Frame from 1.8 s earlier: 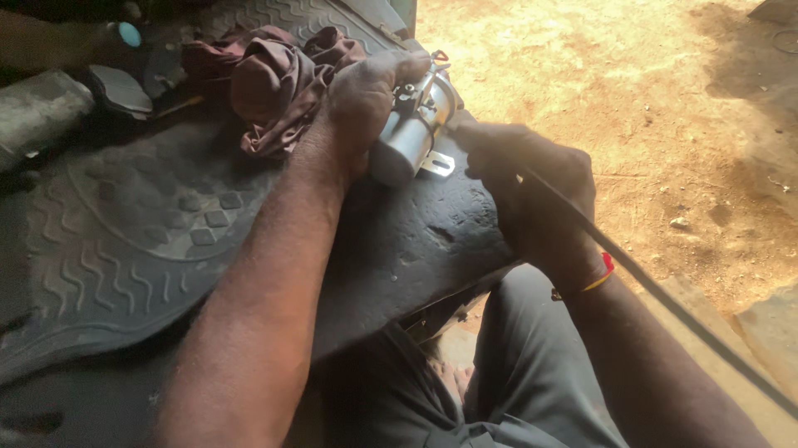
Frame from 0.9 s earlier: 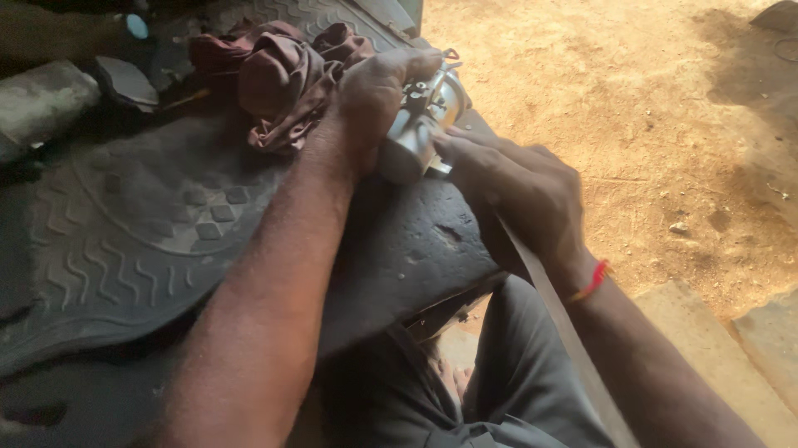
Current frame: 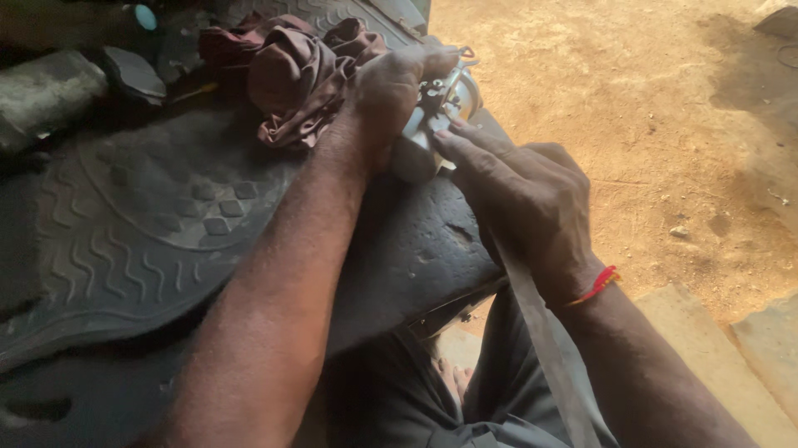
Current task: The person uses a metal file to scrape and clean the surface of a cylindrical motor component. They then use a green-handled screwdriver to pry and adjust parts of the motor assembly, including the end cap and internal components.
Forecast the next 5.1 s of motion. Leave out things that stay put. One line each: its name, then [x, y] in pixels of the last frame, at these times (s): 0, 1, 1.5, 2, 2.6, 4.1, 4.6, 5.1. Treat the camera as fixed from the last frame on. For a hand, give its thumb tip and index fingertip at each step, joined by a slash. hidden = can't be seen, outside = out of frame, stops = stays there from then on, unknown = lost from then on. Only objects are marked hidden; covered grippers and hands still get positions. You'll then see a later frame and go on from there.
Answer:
long flat metal file: [529, 299] [542, 305] [604, 299] [331, 250] [132, 214] stops
silver cylindrical motor component: [434, 124] [433, 119] [433, 114] [464, 104] hidden [408, 82] [400, 83] [433, 80]
green-handled screwdriver: hidden hidden hidden hidden hidden hidden [522, 142] [504, 115]
left hand: [440, 47]/[460, 65] [439, 46]/[448, 64] [475, 92]/[454, 80] [465, 132]/[465, 78] [468, 129]/[467, 96] [405, 57]/[425, 55] [386, 47]/[414, 41] [401, 42]/[435, 54]
right hand: [446, 175]/[440, 145] [475, 191]/[469, 152] [543, 152]/[536, 137] unknown

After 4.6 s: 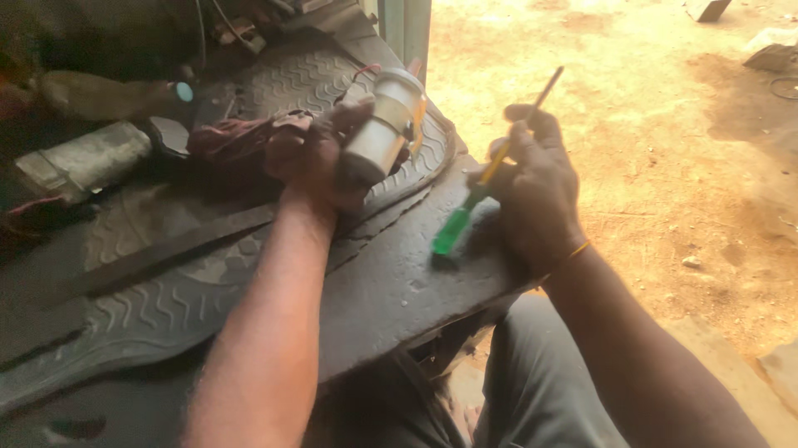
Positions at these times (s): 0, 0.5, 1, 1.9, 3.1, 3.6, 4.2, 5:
silver cylindrical motor component: [383, 126] [412, 121] [405, 116] [364, 125] [350, 122] [370, 121] [367, 131] [355, 157]
green-handled screwdriver: [494, 168] [474, 147] [466, 147] [434, 144] [445, 158] [431, 161] [439, 188] [506, 47]
left hand: [368, 98]/[394, 90] [381, 93]/[414, 99] [380, 89]/[394, 106] [362, 111]/[366, 108] [362, 115]/[305, 70] [381, 117]/[338, 78] [372, 123]/[361, 103] [362, 148]/[348, 124]
right hand: [517, 128]/[503, 115] [449, 138]/[441, 149] [443, 102]/[433, 109] [414, 151]/[415, 124] [433, 171]/[431, 122] [413, 165]/[408, 143] [429, 261]/[415, 214] [535, 61]/outside

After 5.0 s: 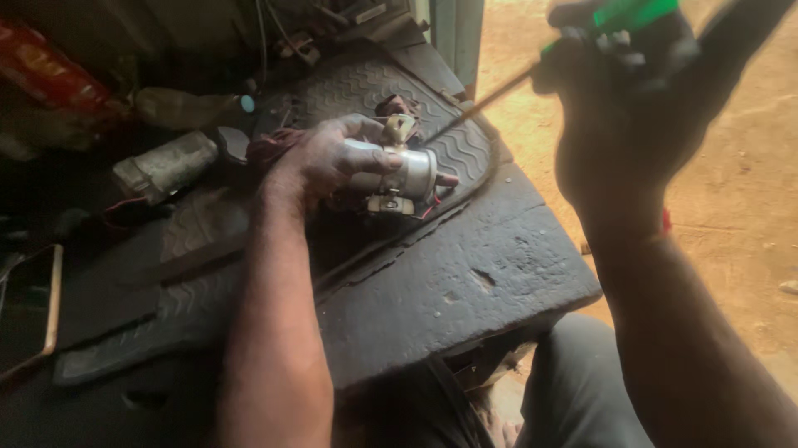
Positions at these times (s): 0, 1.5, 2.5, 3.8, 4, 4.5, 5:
silver cylindrical motor component: [391, 171] [384, 171] [374, 187] stops
green-handled screwdriver: [542, 62] [459, 71] [393, 72] [444, 113] [445, 112] [445, 119] [436, 114]
left hand: [397, 163]/[387, 137] [389, 164]/[387, 141] [329, 48]/[345, 66] [403, 132]/[405, 117] [395, 136]/[399, 121] [394, 139]/[393, 123] [399, 131]/[396, 119]
right hand: [578, 74]/outside [483, 55]/outside [468, 66]/[448, 82] [502, 89]/[490, 99] [510, 94]/[496, 99] [512, 90]/[498, 96] [498, 91]/[504, 75]

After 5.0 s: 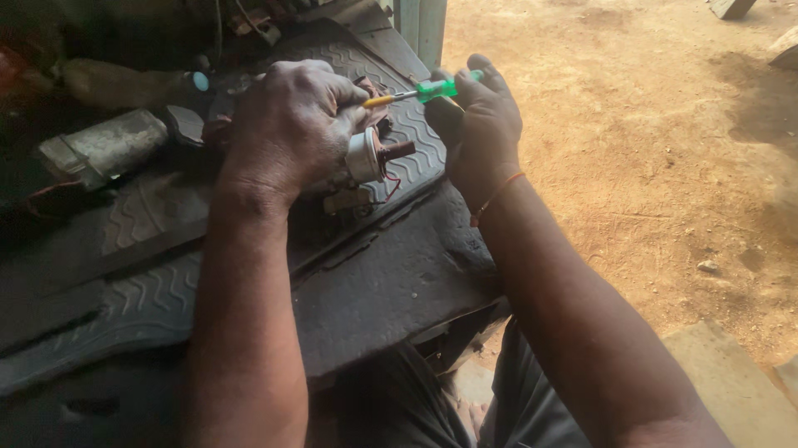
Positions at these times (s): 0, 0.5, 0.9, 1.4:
right hand: [466, 75]/[470, 61] [452, 68]/[458, 53] [451, 65]/[461, 47] [449, 62]/[457, 52]

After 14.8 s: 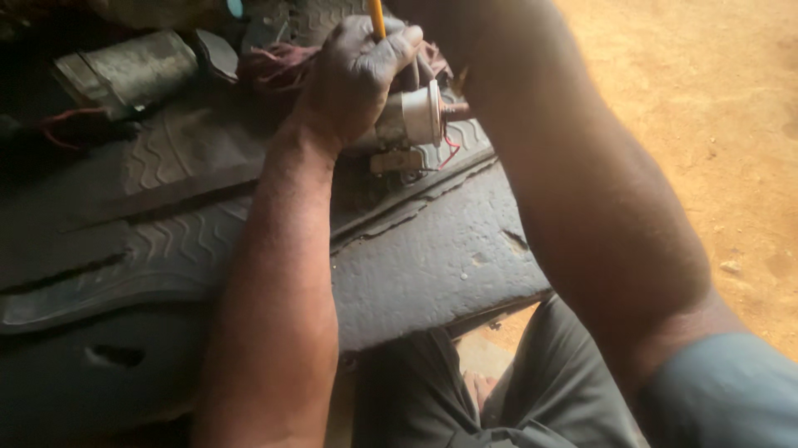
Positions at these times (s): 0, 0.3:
left hand: [407, 37]/[418, 62] [417, 53]/[428, 52]

